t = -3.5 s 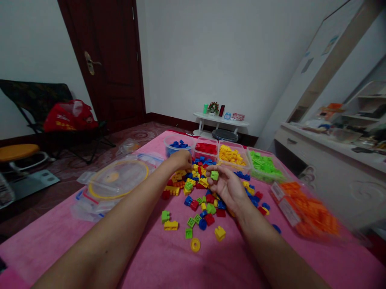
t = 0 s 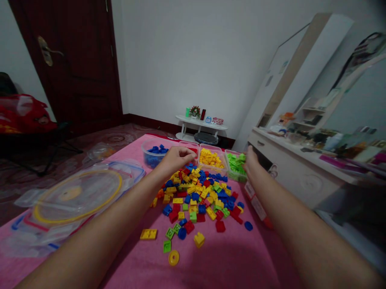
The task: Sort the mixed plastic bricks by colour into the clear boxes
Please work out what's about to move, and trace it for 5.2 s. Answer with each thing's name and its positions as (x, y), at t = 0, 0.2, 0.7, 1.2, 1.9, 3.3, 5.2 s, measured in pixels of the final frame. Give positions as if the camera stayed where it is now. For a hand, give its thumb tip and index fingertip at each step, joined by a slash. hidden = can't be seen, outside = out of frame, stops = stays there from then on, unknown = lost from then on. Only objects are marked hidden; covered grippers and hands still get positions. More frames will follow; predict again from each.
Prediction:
left hand: (198, 156)/(197, 159) (197, 162)/(197, 165) (205, 189)/(209, 177) (206, 216)/(206, 203) (208, 170)/(212, 172) (185, 195)/(187, 196) unknown

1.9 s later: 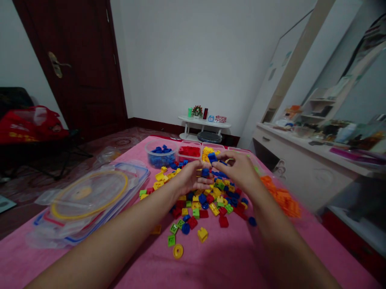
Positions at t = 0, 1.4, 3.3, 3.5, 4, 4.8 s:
handful of blue bricks: (205, 172) hidden hidden (178, 163) (178, 163) hidden
left hand: (208, 167)/(213, 169) (187, 193)/(189, 194) unknown
right hand: (214, 163)/(214, 160) (229, 186)/(225, 185) (200, 174)/(200, 172) (181, 200)/(174, 200) (187, 216)/(182, 217) (204, 200)/(207, 198)

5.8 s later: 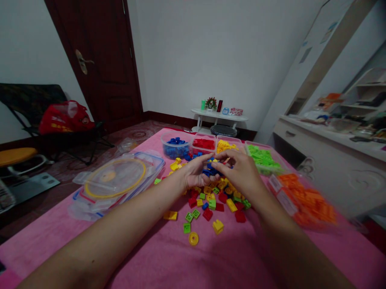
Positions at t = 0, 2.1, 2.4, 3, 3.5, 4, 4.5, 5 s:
long yellow brick: hidden (211, 166) (209, 165) (219, 157) (217, 164) (215, 166) (229, 167) (230, 164)
right hand: (216, 162)/(216, 160) (213, 173)/(213, 167) (215, 168)/(218, 168) (228, 151)/(216, 155) (217, 163)/(215, 159) (216, 157)/(213, 158) (219, 170)/(220, 172) (220, 167)/(222, 170)

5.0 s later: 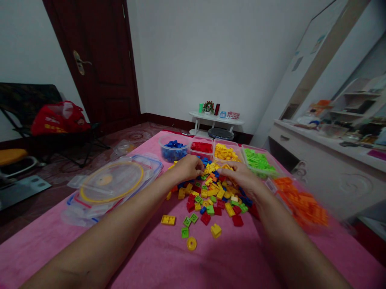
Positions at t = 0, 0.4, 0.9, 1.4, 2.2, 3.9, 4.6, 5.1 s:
long yellow brick: (227, 169) (237, 141) hidden hidden hidden hidden hidden hidden
left hand: (199, 173)/(202, 174) (197, 179)/(200, 179) (198, 189)/(200, 186) (199, 185)/(201, 184) (198, 206)/(199, 198) (207, 168)/(210, 169) (198, 175)/(199, 176) (187, 183)/(193, 181)
right hand: (217, 172)/(219, 175) (228, 143)/(232, 143) (210, 188)/(203, 189) (211, 185)/(208, 184) (213, 208)/(203, 210) (265, 137)/(263, 145) (201, 205)/(199, 205) (216, 169)/(215, 175)

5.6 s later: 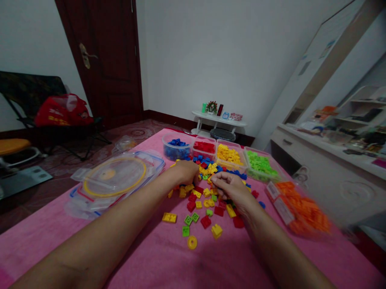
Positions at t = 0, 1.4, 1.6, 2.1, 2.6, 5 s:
handful of blue bricks: hidden (226, 179) (226, 179) (215, 181) hidden hidden
left hand: (189, 182)/(197, 183) (202, 172)/(204, 173) (199, 179)/(207, 177) (223, 172)/(226, 168) (191, 155)/(192, 155) unknown
right hand: (211, 178)/(213, 183) (230, 162)/(221, 171) (230, 163)/(221, 172) (221, 167)/(216, 171) (182, 191)/(180, 184) (279, 141)/(264, 153)

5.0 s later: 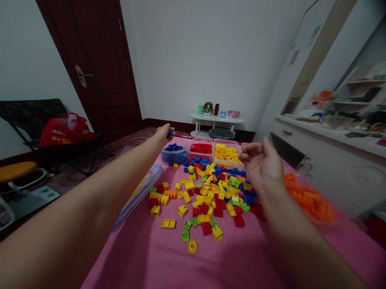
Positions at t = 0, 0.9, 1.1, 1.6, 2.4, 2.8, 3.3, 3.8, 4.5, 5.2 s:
green square brick: (185, 236) (185, 236) (185, 236) (185, 236) (185, 236) (185, 236) (185, 236) (180, 236) (193, 240) (193, 240)
green square brick: (188, 225) (188, 225) (188, 225) (188, 225) (188, 225) (186, 224) (190, 211) (195, 196) (200, 181) (204, 181)
orange brick: (171, 193) (171, 193) (171, 193) (171, 192) (203, 175) (197, 174) (210, 177) (210, 177) hidden hidden
right hand: (265, 134)/(252, 147) (240, 142)/(232, 157) (226, 147)/(222, 163) (222, 148)/(215, 164) (197, 222)/(184, 220) (189, 217)/(185, 224) (198, 213)/(187, 213) (183, 233)/(177, 233) (212, 183)/(200, 177) (207, 169)/(202, 160)

